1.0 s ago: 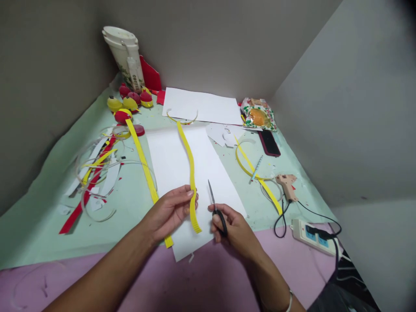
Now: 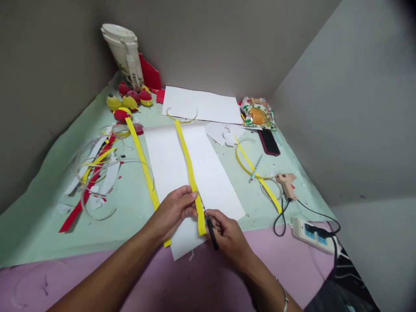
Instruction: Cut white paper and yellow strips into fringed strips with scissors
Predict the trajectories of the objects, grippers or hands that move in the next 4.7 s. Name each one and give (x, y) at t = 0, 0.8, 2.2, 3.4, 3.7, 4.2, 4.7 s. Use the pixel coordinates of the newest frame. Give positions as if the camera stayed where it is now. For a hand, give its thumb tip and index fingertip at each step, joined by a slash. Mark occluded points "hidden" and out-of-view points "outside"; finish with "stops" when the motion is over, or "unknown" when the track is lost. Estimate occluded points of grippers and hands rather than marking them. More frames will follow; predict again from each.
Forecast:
black-handled scissors: (208, 221) (207, 222) (207, 222) (215, 211) (209, 217) (216, 210) (206, 221)
yellow corrugated paper strip: (191, 176) (191, 176) (192, 178) (194, 184) (193, 189) (194, 188) (193, 192)
right hand: (205, 231)/(199, 221) (201, 232)/(197, 223) (201, 232)/(199, 222) (206, 215)/(206, 209) (196, 232)/(202, 216) (207, 213)/(207, 209) (201, 224)/(198, 221)

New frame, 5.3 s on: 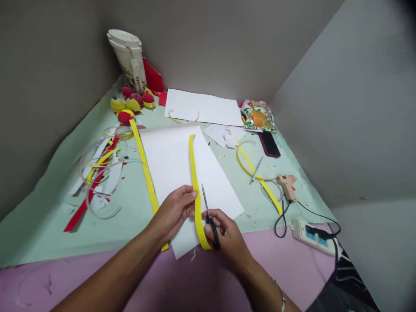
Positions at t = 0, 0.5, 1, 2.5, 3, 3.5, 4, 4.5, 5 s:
black-handled scissors: (209, 219) (210, 219) (208, 224) (213, 214) (205, 227) (205, 245) (204, 244) (227, 234) (238, 219)
yellow corrugated paper strip: (197, 195) (196, 194) (197, 194) (194, 192) (196, 207) (191, 212) (189, 213) (198, 209) (209, 215)
left hand: (201, 194)/(199, 195) (200, 193)/(198, 196) (201, 192)/(199, 197) (201, 195)/(199, 200) (197, 187)/(198, 186) (182, 153)/(185, 153) (175, 152)/(177, 149) (170, 151)/(168, 146) (209, 197)/(218, 192)
right hand: (200, 227)/(202, 219) (205, 224)/(202, 220) (202, 231)/(199, 222) (205, 215)/(203, 213) (192, 243)/(198, 225) (196, 263)/(195, 245) (196, 265)/(196, 247) (217, 253)/(218, 230) (233, 242)/(228, 218)

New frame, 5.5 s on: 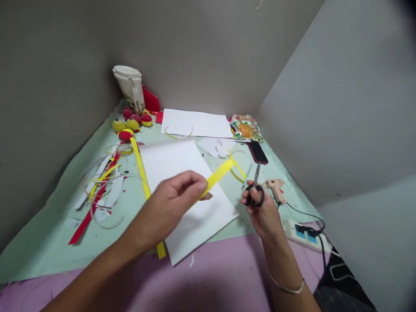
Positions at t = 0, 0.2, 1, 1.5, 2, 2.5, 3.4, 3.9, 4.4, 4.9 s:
black-handled scissors: (255, 188) (225, 202) (200, 222) (209, 206) (209, 212) (209, 213) (207, 219) stops
yellow corrugated paper strip: (207, 186) (196, 194) (189, 212) (196, 195) (189, 189) (186, 185) (170, 172) (174, 169) stops
left hand: (208, 184)/(208, 193) (195, 166)/(197, 168) (180, 174)/(179, 171) (203, 196)/(203, 198) (193, 186)/(194, 187) (204, 201)/(202, 203) (195, 194)/(194, 194) stops
right hand: (249, 188)/(246, 184) (217, 214)/(218, 194) (192, 237)/(196, 217) (201, 216)/(205, 203) (200, 223)/(205, 209) (202, 221)/(204, 211) (202, 232)/(203, 218) (201, 234)/(202, 220) (200, 233)/(201, 219) (201, 229)/(202, 220)

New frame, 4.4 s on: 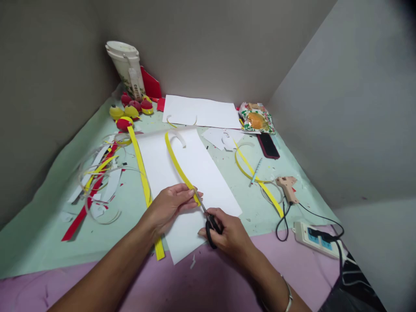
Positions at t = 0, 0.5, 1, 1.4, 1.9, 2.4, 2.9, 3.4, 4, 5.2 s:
yellow corrugated paper strip: (175, 162) (175, 162) (173, 163) (174, 163) (176, 164) (181, 165) (183, 166) (183, 166) (185, 168) (187, 169)

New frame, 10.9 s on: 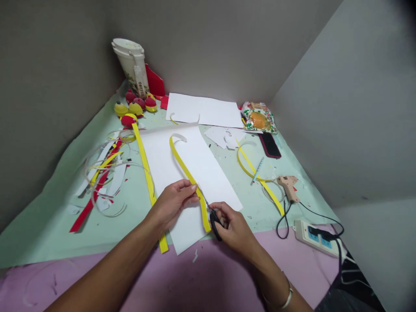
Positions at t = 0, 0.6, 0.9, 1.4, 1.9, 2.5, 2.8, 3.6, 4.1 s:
yellow corrugated paper strip: (190, 178) (191, 178) (191, 179) (192, 180) (193, 180) (193, 180) (195, 183) (197, 184) (195, 192)
left hand: (199, 187)/(199, 187) (200, 188)/(199, 190) (201, 187)/(199, 189) (201, 186)/(199, 191) (202, 188)/(200, 193) (201, 186)/(198, 192) (202, 188)/(199, 193) (206, 191)/(202, 197) (201, 186)/(200, 191)
right hand: (213, 224)/(207, 211) (214, 224)/(207, 211) (215, 224)/(207, 210) (212, 225)/(206, 211) (214, 224)/(207, 211) (210, 224)/(206, 212) (210, 224)/(206, 212) (207, 218)/(210, 205) (203, 226)/(206, 212)

